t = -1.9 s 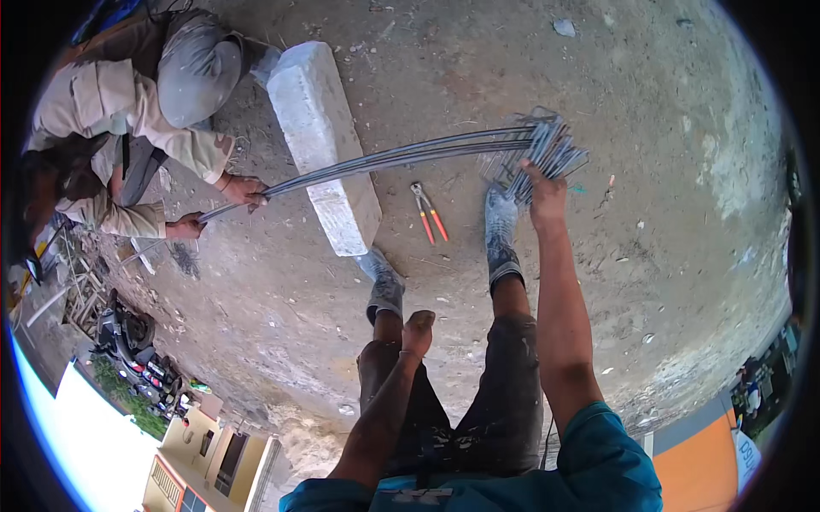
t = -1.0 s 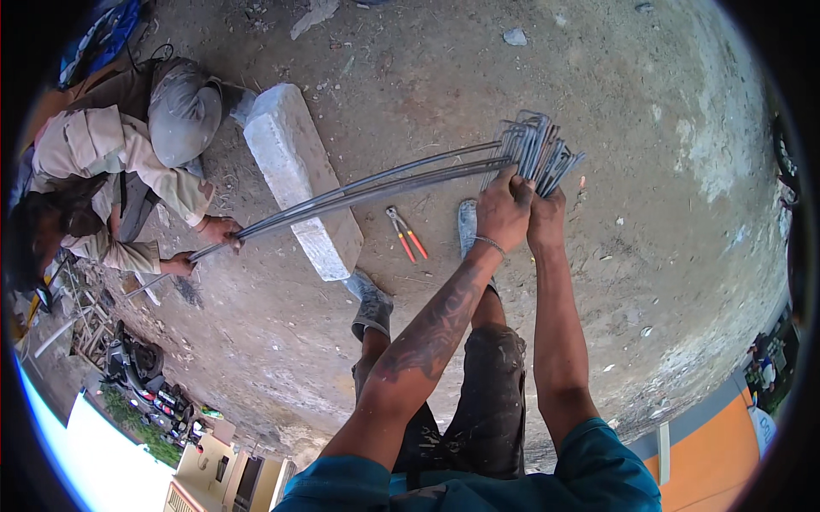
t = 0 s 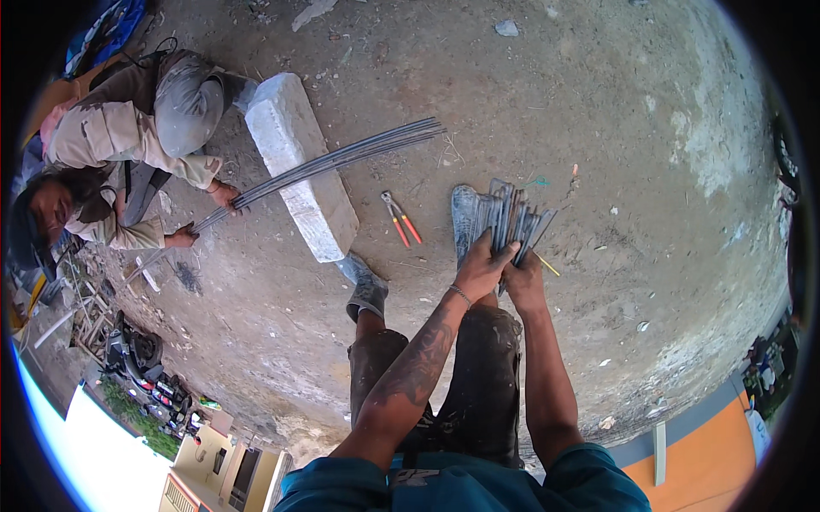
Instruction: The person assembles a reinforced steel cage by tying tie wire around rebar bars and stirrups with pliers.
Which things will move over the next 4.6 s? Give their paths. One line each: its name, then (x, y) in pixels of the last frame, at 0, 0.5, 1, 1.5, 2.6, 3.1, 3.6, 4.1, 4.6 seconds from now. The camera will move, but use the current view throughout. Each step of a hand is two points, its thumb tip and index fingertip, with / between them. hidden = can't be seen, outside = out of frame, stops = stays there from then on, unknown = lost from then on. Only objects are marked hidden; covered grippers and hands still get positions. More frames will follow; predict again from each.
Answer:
bundle of rectangular steel stirrups: (510, 223) (482, 220) (512, 168) (525, 159) (347, 168) (326, 171) (318, 172) (319, 176) (305, 195)
bunch of long steel rebar bars: (314, 166) (314, 166) (314, 166) (314, 166) (314, 166) (314, 166) (314, 166) (314, 166) (266, 214)
left hand: (517, 244)/(501, 245) (489, 231)/(487, 224) (523, 185)/(508, 188) (539, 176)/(520, 179) (364, 174)/(364, 175) (347, 179)/(341, 184) (342, 181)/(333, 187) (343, 184)/(334, 192) (329, 207)/(319, 211)
right hand: (503, 251)/(504, 255) (492, 252)/(488, 244) (526, 201)/(525, 194) (538, 189)/(536, 188) (371, 180)/(376, 178) (358, 177)/(361, 179) (378, 165)/(387, 149) (356, 192)/(343, 150) (389, 167)/(406, 159)

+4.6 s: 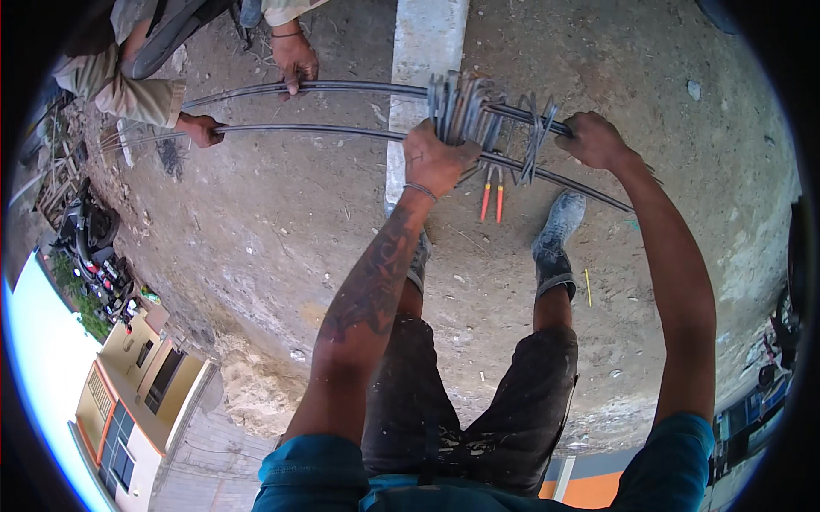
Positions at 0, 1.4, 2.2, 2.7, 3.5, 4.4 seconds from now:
bundle of rectangular steel stirrups: (459, 113) (286, 105) stops
bunch of long steel rebar bars: (378, 108) (417, 112) (417, 112) (417, 112) (417, 112) (484, 117)
rectangular steel stirrup: (538, 138) (518, 152) (542, 141) (547, 134) (520, 136) (516, 127)
rectangular steel stirrup: hidden hidden (494, 118) (450, 116) stops
rectangular steel stirrup: hidden hidden hidden (539, 137) (449, 111) (456, 119)
left hand: (473, 146)/(442, 141) (457, 182)/(456, 166) (489, 137)/(484, 134) (533, 153)/(526, 146) (447, 131)/(441, 128) (586, 128)/(571, 118)
right hand: (560, 140)/(575, 143) (523, 161)/(527, 159) (548, 147)/(549, 150) (541, 143)/(541, 145) (537, 139)/(543, 144) (614, 148)/(604, 150)

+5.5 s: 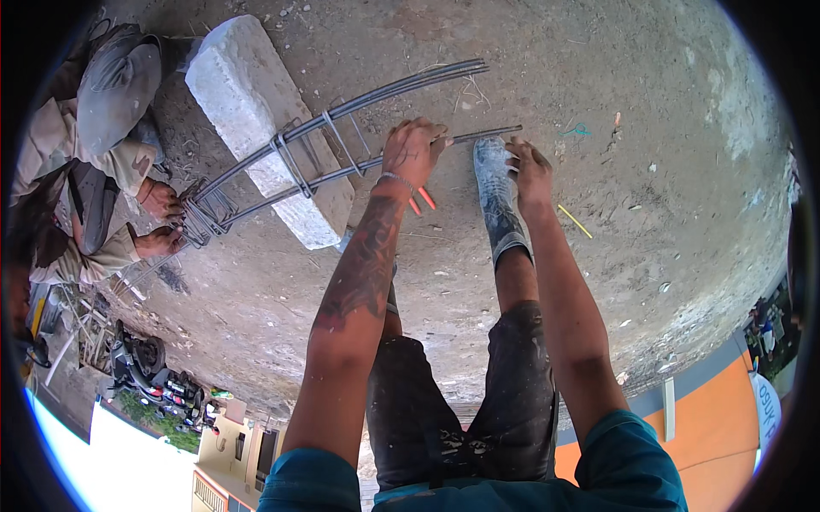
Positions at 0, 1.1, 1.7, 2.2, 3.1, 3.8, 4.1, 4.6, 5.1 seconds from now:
bunch of long steel rebar bars: (301, 159) (288, 162) (282, 164) (282, 164) (282, 164) (256, 145) (245, 143) (257, 134) (261, 132)
rectangular steel stirrup: (343, 143) (343, 143) (347, 133) (382, 119) (379, 127) stops
left hand: (446, 140)/(441, 126) (431, 141)/(430, 131) (371, 171)/(365, 161) (398, 166)/(397, 156) (397, 257)/(393, 250) (380, 152)/(372, 139) (378, 146)/(369, 130) (366, 149)/(361, 132) (351, 140)/(349, 129)
right hand: (519, 139)/(512, 142) (500, 133)/(500, 136) (359, 142)/(367, 134) (396, 129)/(400, 124) (474, 181)/(478, 174) (437, 110)/(446, 105) (432, 100)/(453, 96) (444, 88)/(453, 72) (448, 118)/(441, 109)

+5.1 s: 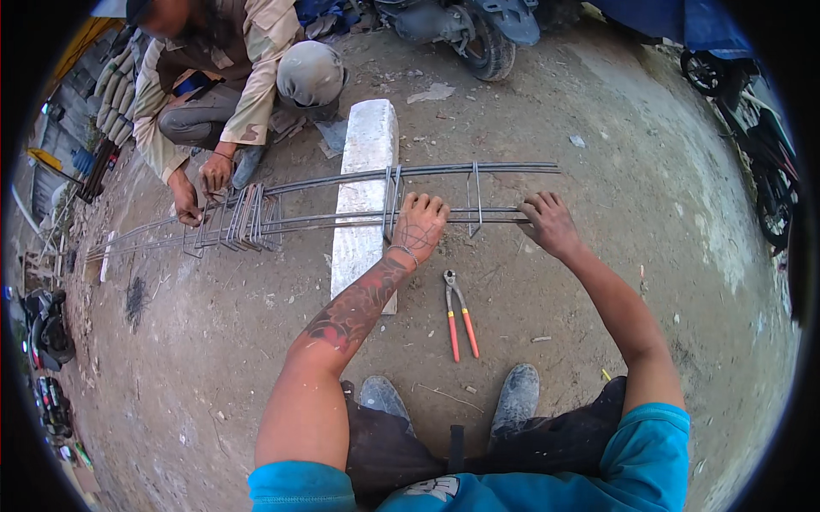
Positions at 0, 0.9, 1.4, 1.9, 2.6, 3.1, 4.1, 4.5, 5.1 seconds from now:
right hand: (522, 225)/(522, 208) (555, 170)/(552, 172) (555, 173)/(556, 172) (547, 201)/(552, 199) (549, 221)/(553, 216) (499, 191)/(492, 172) (532, 171)/(533, 163) (531, 171)/(531, 160) (525, 157)/(527, 153)

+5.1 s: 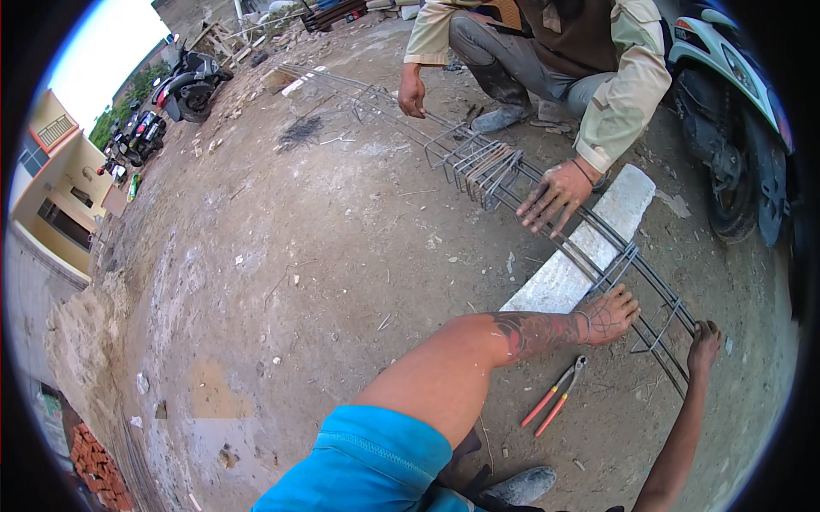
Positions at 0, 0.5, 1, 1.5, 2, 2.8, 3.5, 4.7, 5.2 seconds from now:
bunch of long steel rebar bars: (566, 228) (568, 229) (569, 228) (568, 225) (565, 221) (561, 220) (586, 244) (602, 253) (587, 243)
left hand: (621, 327)/(635, 309) (621, 325)/(636, 308) (622, 321)/(636, 309) (620, 323)/(636, 309) (619, 324)/(635, 309) (613, 326)/(634, 308) (601, 331)/(616, 315) (633, 347)/(642, 334) (624, 344)/(636, 333)
right hand: (699, 328)/(701, 325) (699, 328)/(701, 326) (699, 328)/(701, 325) (698, 328)/(700, 326) (697, 328)/(699, 326) (697, 326)/(698, 323) (698, 348)/(704, 343) (711, 364)/(708, 368) (704, 354)/(698, 357)

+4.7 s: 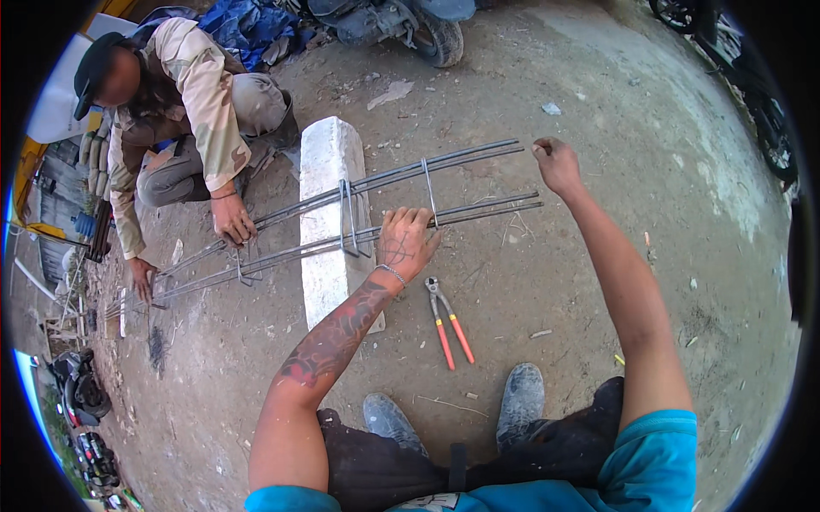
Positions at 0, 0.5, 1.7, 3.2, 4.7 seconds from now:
bunch of long steel rebar bars: (320, 223) (319, 224) (306, 228) (320, 208) (284, 238)
left hand: (437, 233)/(428, 218) (426, 242)/(423, 224) (432, 255)/(429, 236) (396, 237)/(396, 213) (158, 436)/(153, 442)
right hand: (534, 145)/(538, 149) (521, 146)/(522, 154) (483, 171)/(479, 150) (573, 130)/(577, 133) (359, 315)/(326, 298)

